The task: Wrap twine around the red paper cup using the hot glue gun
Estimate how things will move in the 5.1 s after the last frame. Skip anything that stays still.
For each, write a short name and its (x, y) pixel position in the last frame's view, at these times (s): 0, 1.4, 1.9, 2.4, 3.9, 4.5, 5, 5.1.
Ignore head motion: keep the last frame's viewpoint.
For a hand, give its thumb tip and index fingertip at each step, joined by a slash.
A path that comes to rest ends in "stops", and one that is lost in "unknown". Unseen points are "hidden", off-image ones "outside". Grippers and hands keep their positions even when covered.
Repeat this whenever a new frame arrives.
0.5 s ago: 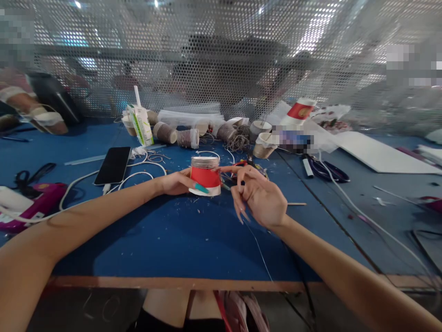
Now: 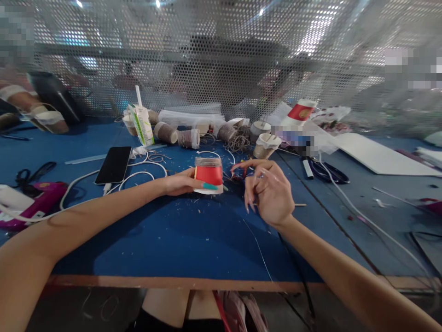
red paper cup: (208, 175) (203, 172) (203, 171) (198, 159) (201, 163) (203, 167) stops
blue hot glue gun: (240, 182) (240, 182) (240, 182) (253, 184) (262, 173) (252, 182) (247, 183) (247, 183)
brown twine strand: (227, 178) hidden (224, 181) (218, 169) (218, 177) hidden hidden hidden
left hand: (206, 187)/(218, 178) (208, 190)/(215, 172) (205, 188)/(213, 166) (200, 170)/(206, 154) (204, 173)/(211, 165) (208, 178)/(211, 167) (211, 183)/(212, 168) (211, 184)/(212, 168)
right hand: (262, 169)/(255, 180) (225, 193)/(219, 206) (261, 171)/(248, 189) (241, 194)/(256, 187) (241, 174)/(246, 178) (237, 186)/(245, 197) stops

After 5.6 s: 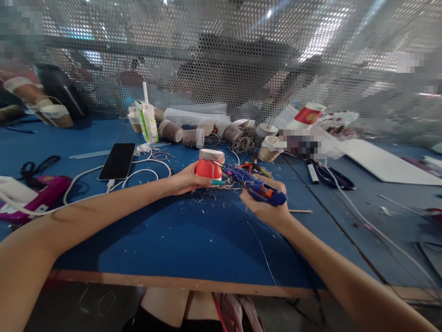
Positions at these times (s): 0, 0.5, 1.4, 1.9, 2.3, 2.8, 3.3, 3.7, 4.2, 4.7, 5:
brown twine strand: hidden hidden (227, 184) (226, 180) (226, 177) (240, 166) (235, 172) (235, 182) hidden hidden hidden
left hand: (216, 184)/(216, 168) (215, 182)/(217, 166) (213, 181)/(218, 169) (212, 179)/(217, 169) (204, 179)/(218, 173) (202, 177)/(220, 174) (198, 167)/(218, 178) (206, 181)/(220, 177) (214, 192)/(223, 177) (219, 193)/(221, 175) (219, 192)/(221, 175)
right hand: (245, 190)/(258, 198) (249, 188)/(260, 197) (249, 185)/(262, 195) (240, 185)/(264, 170) (219, 202)/(226, 172) (286, 174)/(273, 162) (255, 166)/(258, 167) (267, 186)/(264, 180) (255, 194)/(243, 195) (247, 197)/(237, 202) (265, 186)/(252, 200)

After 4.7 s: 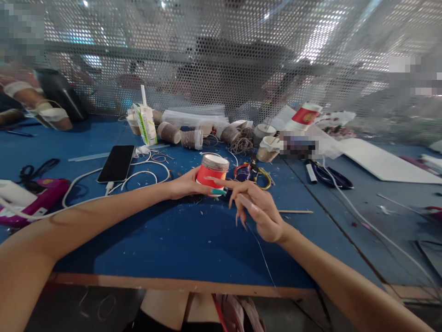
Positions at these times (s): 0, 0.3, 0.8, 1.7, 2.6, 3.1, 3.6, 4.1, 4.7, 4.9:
red paper cup: (212, 174) (212, 174) (212, 174) (210, 176) (207, 174) (208, 172) (193, 150) (199, 159) (197, 156) (189, 151)
blue hot glue gun: (243, 177) (243, 177) (243, 177) (243, 177) (243, 177) (243, 177) (242, 186) (244, 188) (257, 181) (277, 168)
brown twine strand: hidden hidden hidden (232, 181) (227, 177) (227, 175) (218, 171) (219, 184) (223, 175) (221, 156)
left hand: (217, 193)/(220, 175) (218, 193)/(220, 176) (214, 191)/(220, 175) (198, 183)/(219, 174) (201, 186)/(217, 174) (202, 183)/(219, 172) (189, 153)/(201, 152) (200, 167)/(206, 160) (196, 163)/(200, 161) (191, 155)/(196, 154)
right hand: (244, 197)/(235, 203) (262, 186)/(250, 200) (242, 199)/(236, 205) (274, 167)/(266, 181) (261, 167)/(257, 180) (261, 185)/(249, 201) (231, 192)/(248, 186) (244, 198)/(251, 194) (256, 189)/(259, 188) (269, 173)/(273, 176)

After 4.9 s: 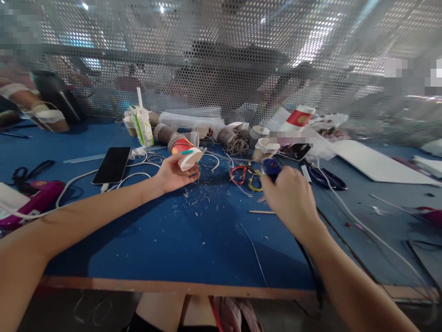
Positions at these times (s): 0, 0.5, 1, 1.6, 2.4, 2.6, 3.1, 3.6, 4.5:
red paper cup: (184, 152) (181, 149) (200, 170) stops
blue hot glue gun: (271, 169) (306, 154) (260, 174) (244, 187) (246, 187) (248, 186) (252, 185) (254, 185) (254, 178)
brown twine strand: (216, 157) (211, 167) (221, 190) hidden hidden hidden (222, 189) stops
left hand: (186, 156)/(192, 155) (181, 152)/(196, 147) (201, 184)/(211, 170) (204, 186)/(211, 174) (203, 186)/(211, 175) (203, 186)/(210, 175) (202, 186)/(209, 173) (201, 186)/(211, 171) (204, 182)/(212, 169)
right hand: (263, 174)/(268, 177) (288, 159)/(291, 161) (233, 177)/(244, 191) (225, 191)/(234, 198) (232, 192)/(246, 200) (234, 191)/(247, 201) (237, 192)/(249, 200) (238, 191)/(248, 200) (249, 186)/(260, 185)

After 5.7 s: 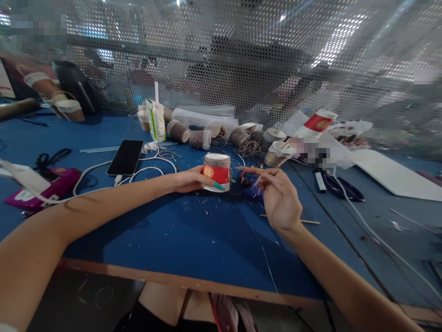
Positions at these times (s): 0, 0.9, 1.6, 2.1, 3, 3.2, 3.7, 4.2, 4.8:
red paper cup: (216, 172) (211, 163) (211, 167) stops
blue hot glue gun: (253, 188) (253, 188) (253, 188) (253, 188) (253, 188) (253, 188) (253, 188) (253, 188) (263, 185)
long translucent glue stick: hidden hidden hidden hidden (246, 100) (286, 180) (366, 179) (261, 203) (259, 228)
brown twine strand: (235, 180) (228, 188) stops
left hand: (217, 186)/(227, 173) (221, 181)/(215, 161) (168, 144)/(174, 142) (173, 137)/(180, 135) (230, 178)/(219, 176) (235, 232)/(228, 238) (221, 200)/(226, 203) (215, 195)/(226, 196) (213, 181)/(230, 170)

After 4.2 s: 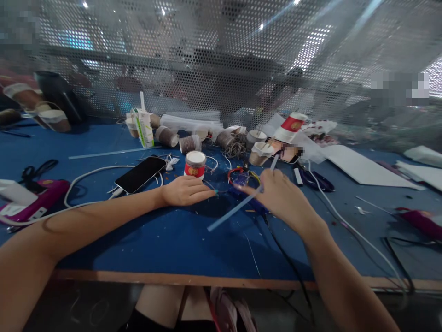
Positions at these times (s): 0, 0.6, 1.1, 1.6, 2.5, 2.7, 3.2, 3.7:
blue hot glue gun: (247, 192) (241, 182) (269, 168) (254, 164) (249, 166) (250, 167) (249, 167) (242, 174)
long translucent glue stick: (247, 199) (247, 222) (274, 220) (288, 235) (299, 239) (299, 240) (302, 241) (298, 251)
left hand: (204, 194)/(214, 195) (202, 182)/(216, 171) (207, 184)/(205, 182) (198, 175)/(185, 147) (195, 163)/(202, 157) (194, 162)/(202, 158) (194, 165)/(202, 158) (218, 178)/(208, 152)
right hand: (240, 184)/(257, 184) (242, 191)/(248, 188) (266, 182)/(276, 183) (248, 180)/(264, 186) (247, 179)/(262, 184) (248, 180)/(262, 183) (244, 181)/(259, 184) (237, 193)/(256, 195)

